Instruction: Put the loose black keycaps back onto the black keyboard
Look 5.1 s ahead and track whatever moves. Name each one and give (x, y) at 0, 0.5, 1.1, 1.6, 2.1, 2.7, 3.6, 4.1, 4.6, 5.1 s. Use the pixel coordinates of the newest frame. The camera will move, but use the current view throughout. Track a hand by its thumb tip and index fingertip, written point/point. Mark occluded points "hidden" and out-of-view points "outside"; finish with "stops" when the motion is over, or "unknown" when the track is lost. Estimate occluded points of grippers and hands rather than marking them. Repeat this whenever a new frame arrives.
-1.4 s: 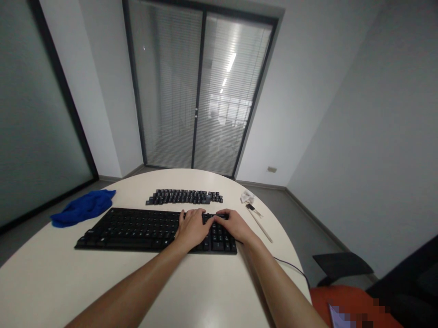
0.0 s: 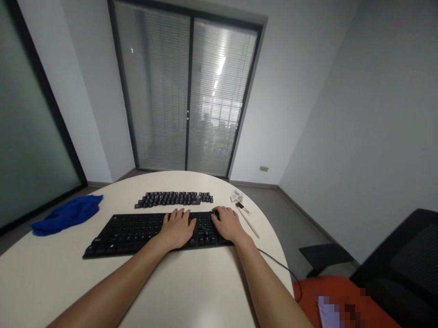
black keyboard: (164, 233) (175, 232) (168, 228) stops
black keycap: (211, 200) (211, 200) (211, 200) (211, 199) (215, 207) (220, 216) (220, 218) (220, 218) (216, 219) (216, 219)
left hand: (194, 219)/(189, 211) (184, 226)/(180, 213) (183, 229)/(182, 214) (180, 229)/(181, 215) (177, 228)/(180, 214) (177, 228)/(180, 214) (178, 228)/(180, 215) (177, 228)/(180, 215) (174, 227)/(177, 215) (201, 229)/(197, 215)
right hand: (213, 214)/(213, 211) (220, 210)/(221, 208) (220, 204)/(220, 205) (214, 202)/(213, 199) (217, 208)/(216, 208) (220, 218)/(219, 218) (222, 221)/(219, 219) (221, 221)/(219, 221) (218, 222)/(216, 221) (216, 215)/(213, 217)

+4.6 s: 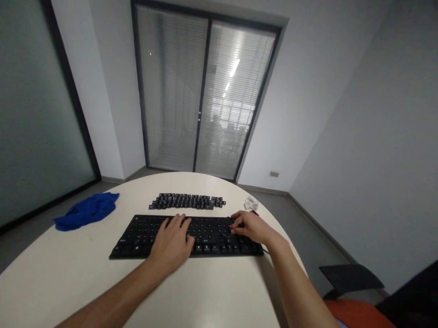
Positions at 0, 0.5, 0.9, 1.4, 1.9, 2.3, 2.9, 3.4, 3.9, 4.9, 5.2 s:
black keycap: (220, 206) (220, 206) (220, 206) (220, 204) (226, 208) (226, 222) (225, 227) stops
left hand: (188, 233)/(191, 219) (217, 238)/(211, 221) stops
right hand: (233, 231)/(230, 230) (232, 224)/(228, 225) (229, 211)/(228, 210) (223, 208)/(221, 204) (228, 209)/(228, 207) (228, 225)/(224, 222) (227, 230)/(223, 227) (227, 229)/(222, 226) (227, 230)/(222, 228) (224, 231)/(222, 229) (227, 224)/(224, 224)

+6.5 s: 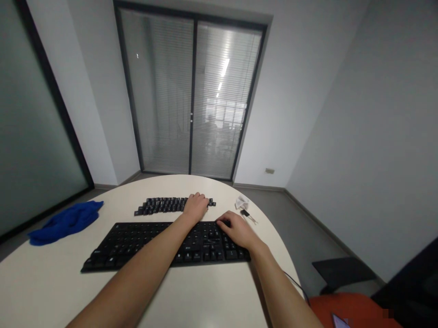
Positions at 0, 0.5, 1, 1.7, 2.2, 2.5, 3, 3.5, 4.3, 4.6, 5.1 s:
black keycap: (207, 205) (208, 205) (204, 224) (206, 232) (206, 232) (206, 232) (206, 232) (205, 232) (205, 233) (206, 234) hidden
left hand: (207, 207)/(207, 206) (207, 206)/(209, 207) (203, 226)/(206, 223) (203, 234)/(208, 230) (203, 234)/(207, 230) stops
right hand: (219, 222)/(217, 223) (219, 222)/(217, 223) (218, 221)/(217, 224) (219, 221)/(217, 223) (218, 221)/(218, 224) (218, 221)/(217, 224) (211, 228)/(211, 223) (206, 232)/(209, 222) (208, 233)/(210, 221) (208, 232)/(210, 221) (222, 212)/(221, 212)

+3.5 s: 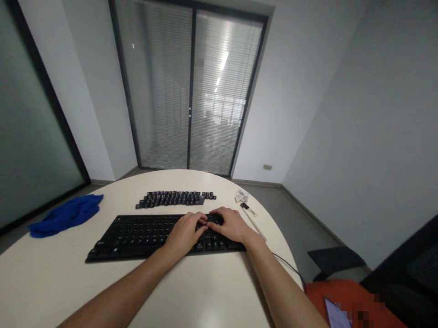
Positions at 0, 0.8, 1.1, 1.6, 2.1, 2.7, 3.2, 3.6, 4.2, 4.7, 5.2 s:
black keycap: (215, 198) (215, 198) (215, 198) (215, 198) (215, 197) (217, 200) (218, 214) (218, 216) stops
right hand: (208, 224)/(210, 214) (209, 225)/(211, 214) (210, 224)/(211, 214) (222, 205)/(221, 205) (217, 200)/(216, 193) (219, 200)/(218, 201) (221, 215)/(218, 214) (221, 218)/(217, 217) (220, 220)/(214, 218) (222, 220)/(214, 221) (221, 220)/(215, 223)

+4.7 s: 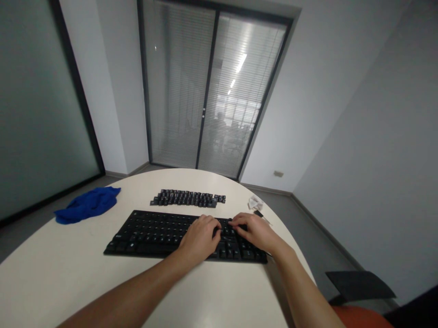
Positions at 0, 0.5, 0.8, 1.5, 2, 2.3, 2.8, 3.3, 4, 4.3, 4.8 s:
black keycap: (223, 200) (223, 200) (223, 200) (223, 200) (223, 200) (223, 201) (225, 208) (226, 219) (228, 224) stops
left hand: (218, 230)/(221, 230) (218, 231)/(221, 231) (218, 230)/(221, 230) (216, 229)/(219, 224) (216, 229)/(215, 221) stops
right hand: (236, 228)/(228, 227) (236, 227)/(229, 229) (238, 227)/(230, 231) (234, 218)/(231, 217) (228, 212)/(228, 206) (225, 208)/(225, 197) (227, 208)/(226, 208) (228, 220)/(225, 218) (229, 225)/(226, 224) (229, 225)/(225, 224) (227, 225)/(228, 218)

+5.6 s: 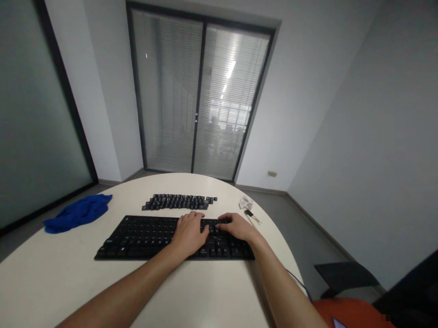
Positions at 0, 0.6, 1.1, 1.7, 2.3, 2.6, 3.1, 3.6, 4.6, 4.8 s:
black keycap: (211, 202) (212, 202) (214, 202) (209, 220) (212, 224) (212, 224) (211, 223) (212, 224) hidden hidden
left hand: (206, 225)/(204, 217) (212, 205)/(214, 202) (214, 204)/(216, 205) (207, 221)/(211, 217) (209, 225)/(213, 222) (209, 227)/(214, 224) (209, 227)/(212, 223) (210, 226)/(213, 222) (207, 225)/(209, 221) (205, 224)/(208, 221)
right hand: (217, 227)/(218, 220) (217, 227)/(219, 220) (217, 227)/(219, 220) (217, 226)/(218, 219) (218, 226)/(218, 220) (218, 224)/(218, 220) (212, 221)/(216, 220) (214, 223)/(217, 219) (219, 218)/(219, 218) (223, 213)/(223, 212)

